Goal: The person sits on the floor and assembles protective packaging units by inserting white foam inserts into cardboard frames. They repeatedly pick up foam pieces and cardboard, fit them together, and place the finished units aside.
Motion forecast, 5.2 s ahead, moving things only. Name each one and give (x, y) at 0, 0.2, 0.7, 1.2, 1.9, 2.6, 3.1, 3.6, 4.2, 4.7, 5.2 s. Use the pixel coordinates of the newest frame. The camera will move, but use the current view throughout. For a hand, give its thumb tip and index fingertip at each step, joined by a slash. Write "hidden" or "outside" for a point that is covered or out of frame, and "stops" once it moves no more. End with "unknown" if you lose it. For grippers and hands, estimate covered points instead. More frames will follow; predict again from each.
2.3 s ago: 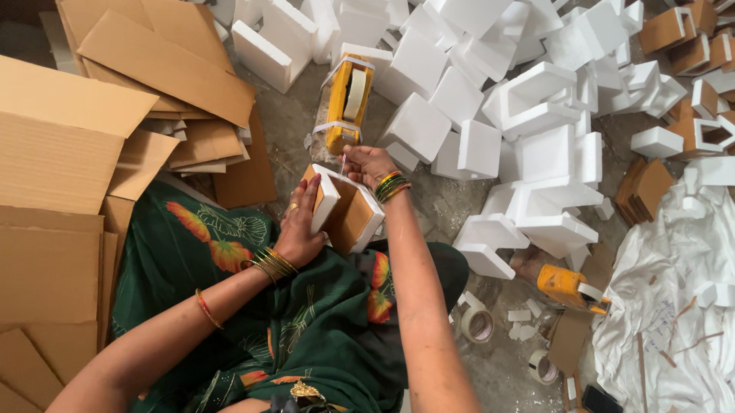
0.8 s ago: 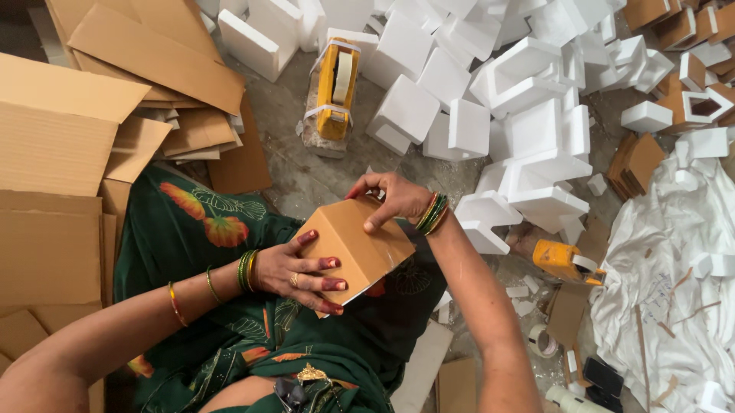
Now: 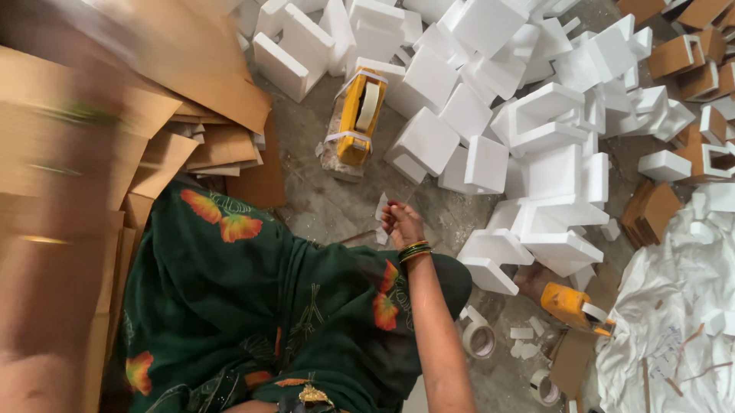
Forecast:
U-shaped white foam insert: (293, 53) (293, 53) (293, 53) (299, 161) (320, 216) stops
short brown cardboard strip: hidden hidden hidden hidden hidden hidden hidden hidden (182, 40) (352, 177) (363, 187)
long brown cardboard sheet: (207, 75) (207, 75) (207, 75) (207, 75) (207, 75) (195, 67) (207, 68) (196, 43) (278, 124) stops
left hand: (214, 109)/(181, 81) (193, 70)/(164, 24) (303, 91)/(318, 65) (306, 218)/(308, 212) (252, 124)/(250, 105) (251, 110)/(252, 100) (264, 126)/(255, 106) (251, 85)/(253, 69) (56, 43)/(68, 35) (333, 130)/(332, 119) (346, 189)/(339, 194)
right hand: (394, 207)/(391, 204) (388, 206)/(384, 205) (380, 209)/(374, 207) (376, 207)/(371, 206) (379, 211)/(377, 206) (375, 214)/(374, 209) (377, 215)/(376, 211) (379, 216)/(377, 212) (389, 199)/(386, 196) (374, 186)/(374, 177) (385, 193)/(383, 192)

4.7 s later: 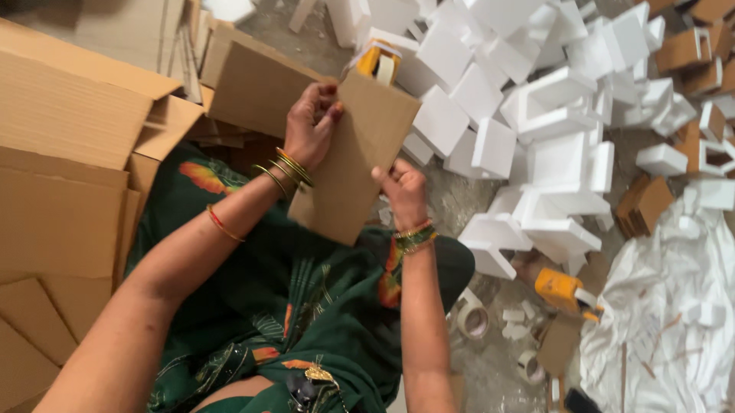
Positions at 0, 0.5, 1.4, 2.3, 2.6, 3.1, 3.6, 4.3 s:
U-shaped white foam insert: (329, 192) (329, 192) (329, 192) (331, 185) (332, 182) (328, 170) (331, 170) (324, 175)
short brown cardboard strip: (354, 157) (361, 169) (349, 156) (326, 189) (326, 188) (322, 177) (328, 174) (321, 177)
left hand: (337, 107)/(337, 96) (344, 170)/(336, 174) (337, 155)/(341, 153) (311, 184)/(302, 171) (314, 178)/(309, 158) (311, 163)/(308, 140) (315, 173)/(308, 146) (206, 104)/(173, 75)
right hand: (376, 167)/(376, 159) (383, 176)/(381, 175) (357, 176)/(375, 159) (330, 191)/(331, 189) (329, 188)/(333, 183) (326, 190)/(339, 182) (305, 201)/(310, 192) (312, 210)/(312, 198)

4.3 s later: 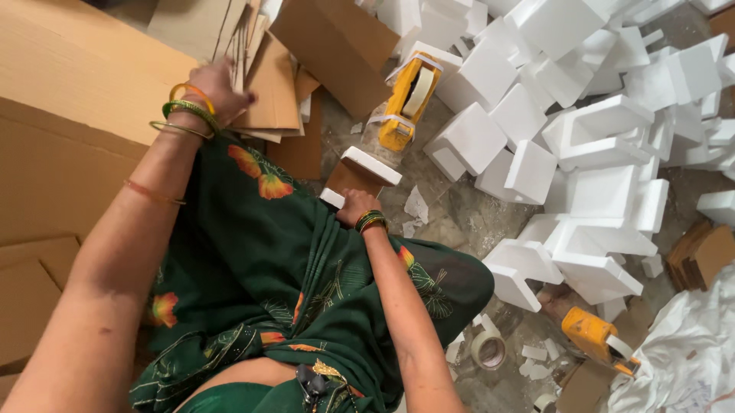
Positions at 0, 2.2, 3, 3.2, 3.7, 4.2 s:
U-shaped white foam insert: (359, 179) (370, 185) (373, 193) stops
short brown cardboard strip: (356, 180) (369, 183) (376, 190) stops
long creased cardboard strip: hidden hidden hidden (220, 47) (275, 106) (386, 140)
wide creased cardboard strip: hidden hidden hidden (196, 29) (220, 47) (266, 62)
left hand: (257, 98)/(231, 69) (205, 44)/(171, 28) (142, 39)/(136, 38) (208, 123)/(201, 93) (222, 105)/(219, 106) (243, 107)/(285, 93)
right hand: (343, 212)/(345, 200) (353, 213)/(352, 201) (251, 176)/(262, 130) (198, 150)/(222, 77) (285, 175)/(270, 153) (457, 188)/(460, 170)

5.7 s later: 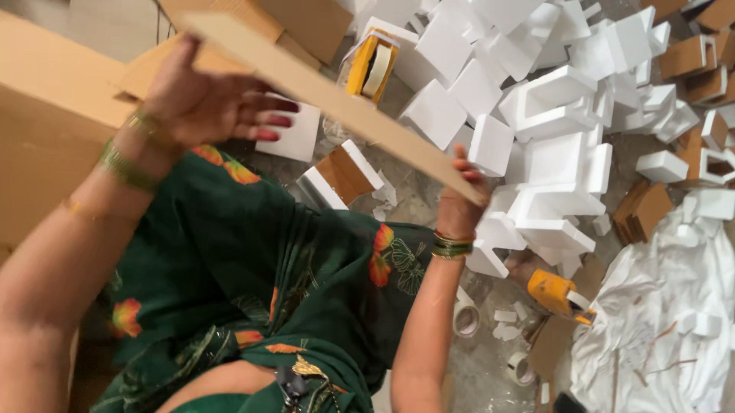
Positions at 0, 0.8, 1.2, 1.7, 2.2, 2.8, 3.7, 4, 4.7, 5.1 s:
U-shaped white foam insert: (341, 177) (472, 203) (372, 189) (345, 184) (347, 180) (339, 187) (324, 159) (321, 158) (320, 161) (314, 164)
short brown cardboard strip: (343, 176) (375, 185) (390, 189) (354, 184) (344, 183) (334, 189) hidden hidden (319, 160) (312, 164)
long creased cardboard strip: (339, 106) (366, 139) (338, 176) (389, 186) (374, 165) (371, 165) (314, 143) (309, 144) (303, 193) (297, 197)
left hand: (195, 20)/(281, 89) (274, 135)/(280, 124) (294, 167)/(296, 157) (307, 180)/(309, 184) (322, 193)/(330, 165) (307, 208)/(306, 205) (307, 184)/(323, 158) (309, 182)/(325, 160) (325, 120)/(323, 111) (313, 119)/(324, 115)
right hand: (461, 178)/(466, 173) (471, 206)/(490, 210) (347, 191)/(375, 181) (316, 191)/(335, 178) (308, 212)/(311, 201) (372, 162)/(390, 157) (329, 153)/(338, 130) (326, 154)/(338, 134) (329, 148)/(350, 133) (327, 154)/(341, 134)

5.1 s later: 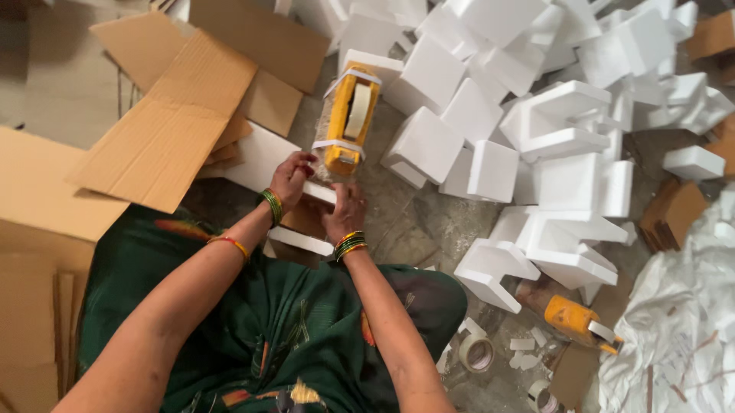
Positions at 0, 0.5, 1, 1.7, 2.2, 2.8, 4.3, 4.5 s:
U-shaped white foam insert: (308, 217) (311, 212) (315, 219) (318, 217) (313, 219) (308, 224) (323, 216) (325, 214)
short brown cardboard strip: (305, 218) (316, 216) (319, 221) (318, 220) (317, 220) (313, 224) (325, 214) (326, 213)
left hand: (302, 167)/(313, 161) (317, 192)/(333, 169) (316, 196)/(328, 183) (330, 212)/(329, 184) (330, 213)/(327, 187) (327, 216)/(321, 192) (313, 193)/(324, 178) (315, 192)/(325, 176)
right hand: (320, 202)/(332, 182) (331, 197)/(344, 171) (353, 148)/(350, 148) (328, 212)/(332, 205) (348, 197)/(345, 178) (339, 167)/(337, 170) (357, 214)/(363, 186) (364, 165)/(371, 147)

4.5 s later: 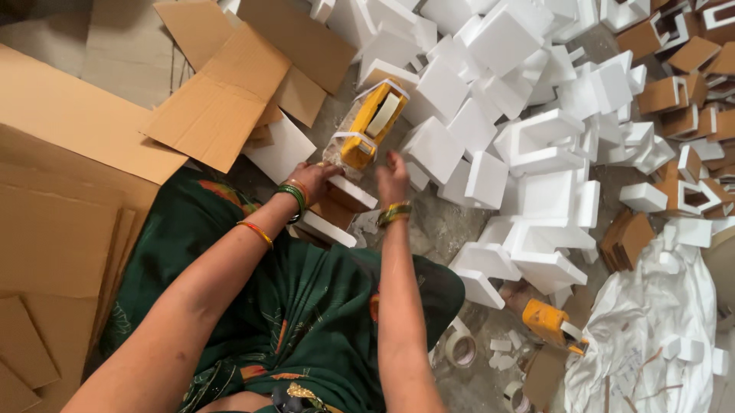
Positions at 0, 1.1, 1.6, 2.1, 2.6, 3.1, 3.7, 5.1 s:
U-shaped white foam insert: (336, 208) (337, 210) (334, 212) (328, 218) (329, 217) (390, 196) (383, 228) (341, 205)
short brown cardboard strip: (338, 206) (332, 205) (336, 213) (330, 220) (328, 220) (395, 199) (388, 237) (345, 200)
long creased cardboard strip: (312, 234) (311, 237) (309, 237) (309, 243) (308, 212) (334, 161) (427, 156) (324, 241)
left hand: (330, 186)/(340, 173) (329, 192)/(339, 173) (333, 191)/(336, 170) (332, 206)/(341, 183) (318, 199)/(310, 192) (377, 235)/(350, 175) (333, 225)/(353, 182) (340, 191)/(348, 164)
right hand: (376, 167)/(383, 153) (344, 200)/(348, 195) (342, 177)/(352, 180) (360, 171)/(363, 185) (325, 210)/(337, 197) (399, 204)/(416, 206) (447, 239)/(449, 190) (350, 202)/(363, 182)

